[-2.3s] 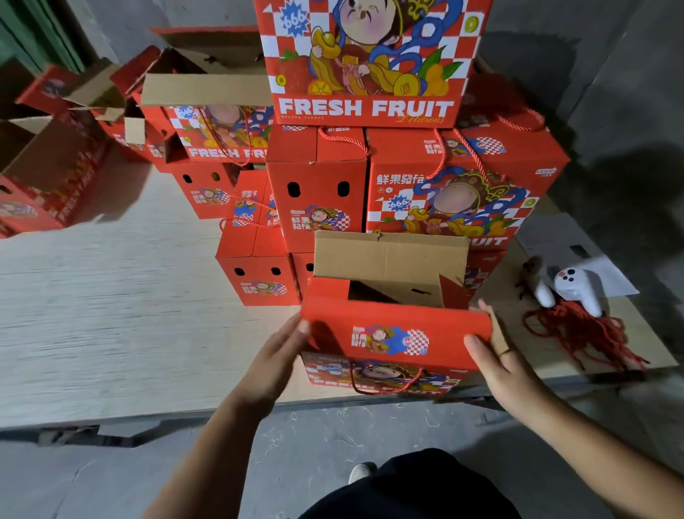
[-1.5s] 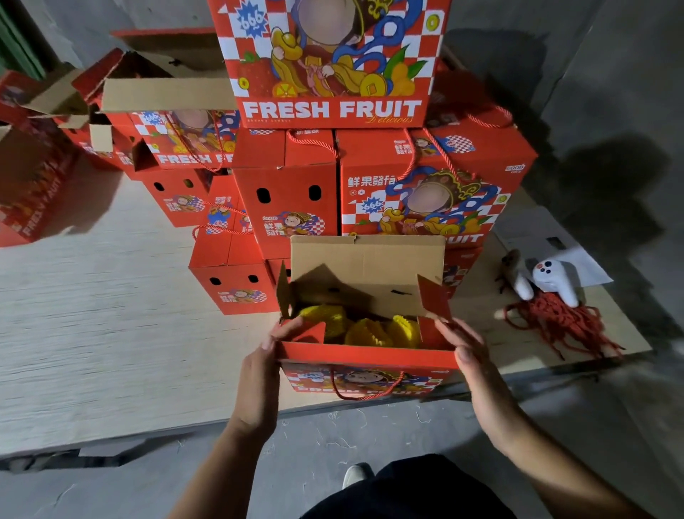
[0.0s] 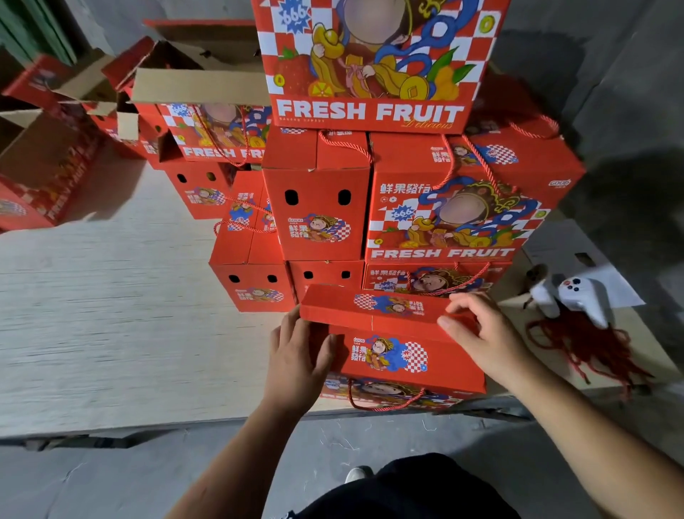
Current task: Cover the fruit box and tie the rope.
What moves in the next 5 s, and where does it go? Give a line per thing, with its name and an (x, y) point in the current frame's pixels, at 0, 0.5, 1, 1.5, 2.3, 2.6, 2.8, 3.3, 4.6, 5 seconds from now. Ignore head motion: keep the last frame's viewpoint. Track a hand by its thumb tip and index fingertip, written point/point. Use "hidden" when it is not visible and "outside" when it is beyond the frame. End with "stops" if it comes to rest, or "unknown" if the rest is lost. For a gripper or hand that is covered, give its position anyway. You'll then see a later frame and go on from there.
left hand: (333, 336)/(318, 306) (341, 316)/(319, 291) (350, 322)/(339, 274) (378, 380)/(365, 327) (377, 377)/(350, 323) (374, 378)/(350, 329) (372, 380)/(350, 330) (374, 380)/(348, 325) (370, 350)/(347, 328) (392, 381)/(352, 327)
right hand: (442, 318)/(443, 313) (431, 327)/(437, 294) (424, 330)/(425, 285) (432, 316)/(430, 283) (426, 328)/(427, 288) (423, 328)/(428, 287) (430, 323)/(434, 285) (427, 316)/(423, 289) (423, 333)/(432, 305) (425, 323)/(431, 292)

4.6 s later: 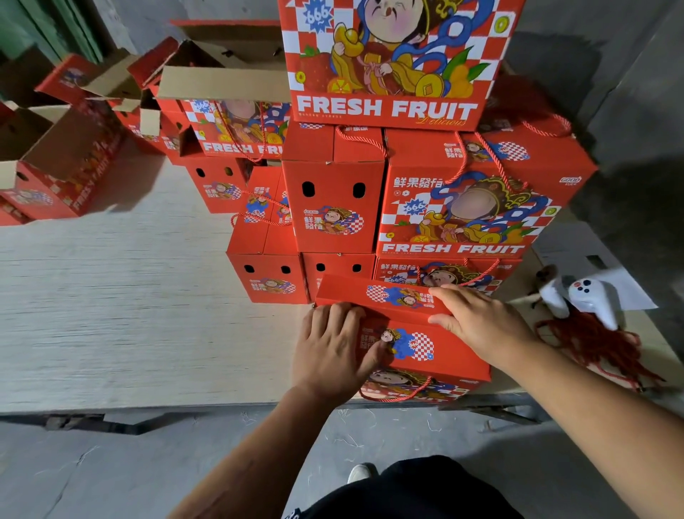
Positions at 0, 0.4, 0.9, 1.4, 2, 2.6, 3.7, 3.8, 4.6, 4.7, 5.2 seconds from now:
red fruit gift box with rope handles: (401, 340) (402, 339) (399, 339) (395, 339) (395, 342) (400, 341) (394, 350) (395, 350) (379, 333) stops
left hand: (381, 340)/(358, 318) (401, 370)/(363, 318) (398, 371)/(371, 299) (335, 301)/(338, 293) (327, 316)/(329, 300) (329, 313)/(327, 296) (372, 315)/(362, 316) (368, 316)/(358, 304) (329, 333)/(318, 310) (320, 329)/(316, 307) (311, 333)/(298, 309)
right hand: (433, 325)/(442, 299) (435, 315)/(441, 286) (432, 316)/(432, 279) (444, 322)/(482, 299) (458, 313)/(465, 307) (487, 320)/(476, 319) (440, 314)/(412, 305) (437, 313)/(409, 305) (408, 237)/(399, 251) (412, 222)/(397, 234) (384, 244)/(375, 255)

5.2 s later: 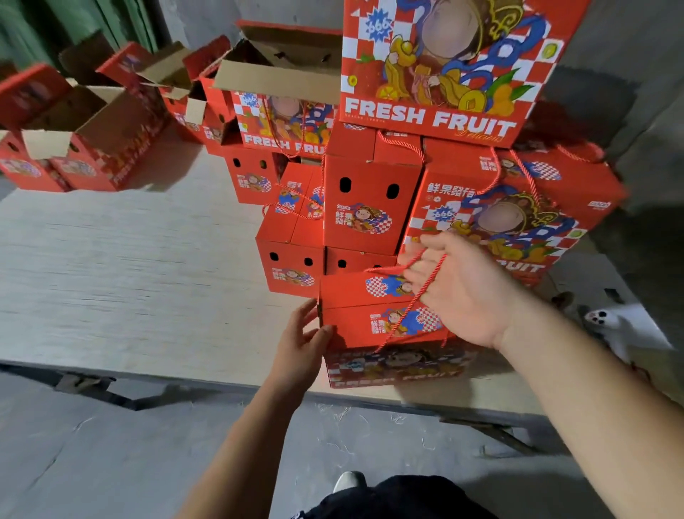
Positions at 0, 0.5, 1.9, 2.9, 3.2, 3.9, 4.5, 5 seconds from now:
red fruit gift box with rope handles: (393, 327) (408, 329) (227, 139) (282, 147) (294, 151) (283, 151) stops
red fruit gift box with rope handles: (280, 91) (280, 91) (280, 91) (280, 91) (280, 91) (290, 71) (126, 19) (71, 195)
left hand: (329, 321)/(318, 298) (344, 300)/(348, 292) (149, 147)/(138, 132) (193, 168)/(204, 166) (207, 121)/(217, 116) (250, 91)/(244, 72) (83, 54)/(58, 35) (30, 244)/outside
right hand: (415, 240)/(404, 250) (464, 318)/(468, 310) (232, 53)/(271, 54) (183, 164)/(187, 118) (224, 86)/(224, 74) (276, 71)/(279, 83) (178, 48)/(186, 29) (112, 202)/(118, 198)

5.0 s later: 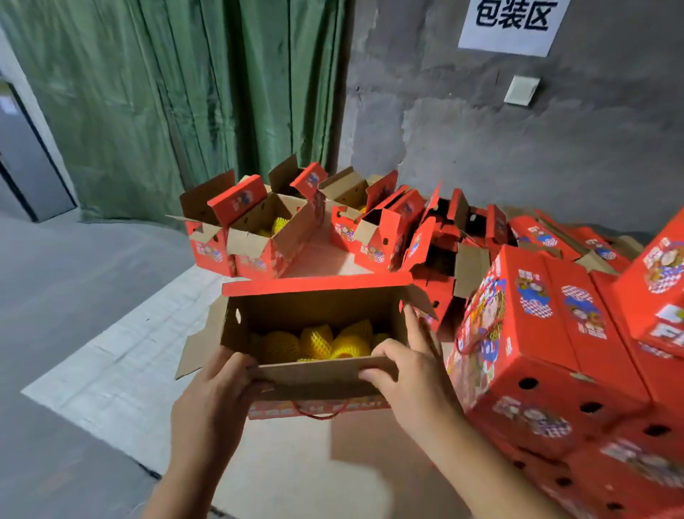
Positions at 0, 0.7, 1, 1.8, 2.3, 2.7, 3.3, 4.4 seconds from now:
red fruit gift box with rope handles: (318, 348) outside outside outside outside outside outside outside
left hand: (264, 389)/(254, 375) outside outside outside outside outside/(584, 517) outside/(573, 480) outside/(574, 491)
right hand: (361, 369)/(372, 370) outside outside outside outside outside outside outside

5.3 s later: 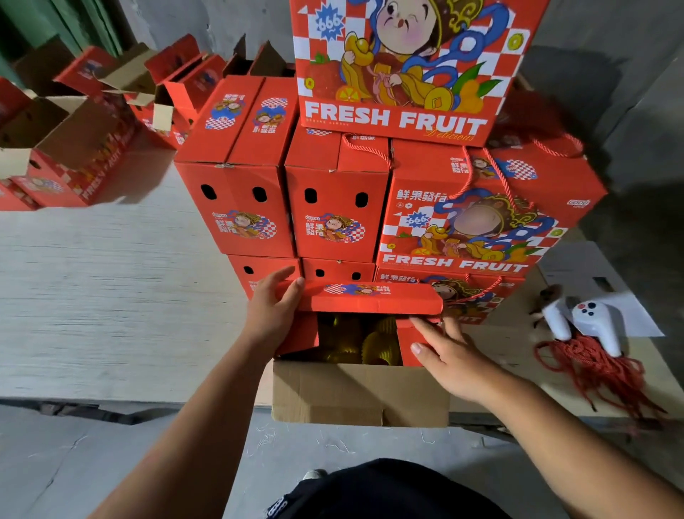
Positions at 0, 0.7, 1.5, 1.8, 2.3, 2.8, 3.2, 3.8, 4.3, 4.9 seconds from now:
red fruit gift box with rope handles: (361, 351) (359, 349) (361, 352) (361, 352) (360, 351) (362, 341) (359, 340) (358, 336) stops
left hand: (299, 276)/(293, 266) (295, 260)/(292, 260) (292, 273)/(291, 265) (292, 272)/(291, 266) (308, 313)/(310, 286) (311, 340)/(290, 274) (337, 376)/(322, 320) (347, 365)/(321, 293) (320, 321)/(313, 293) (341, 368)/(316, 320)
right hand: (412, 342)/(411, 310) (421, 363)/(420, 327) (459, 341)/(466, 327) (440, 345)/(446, 306) (454, 379)/(435, 333) (428, 340)/(436, 311) (387, 383)/(408, 320) (381, 369)/(397, 289) (396, 338)/(400, 293) (385, 377)/(395, 312)

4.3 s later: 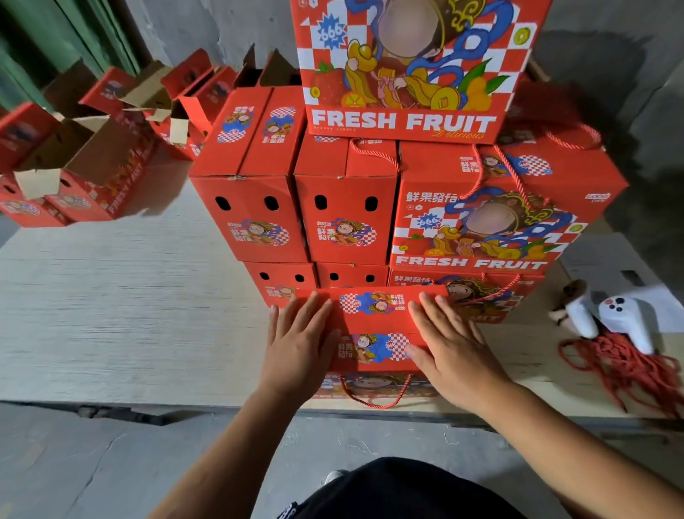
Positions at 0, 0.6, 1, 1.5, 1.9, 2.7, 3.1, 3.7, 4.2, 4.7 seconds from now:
left hand: (335, 326)/(328, 297) (358, 371)/(331, 325) (357, 381)/(334, 321) (366, 375)/(340, 315) (326, 315)/(294, 316) (368, 328)/(353, 289) (257, 295)/(273, 287) (328, 310)/(317, 300) (355, 348)/(345, 300) (353, 370)/(370, 331)
right hand: (411, 341)/(414, 296) (402, 380)/(410, 315) (394, 382)/(409, 314) (412, 305)/(424, 289) (391, 318)/(398, 283) (376, 313)/(383, 272) (460, 279)/(468, 272) (428, 301)/(438, 297) (399, 355)/(408, 300) (424, 386)/(408, 340)

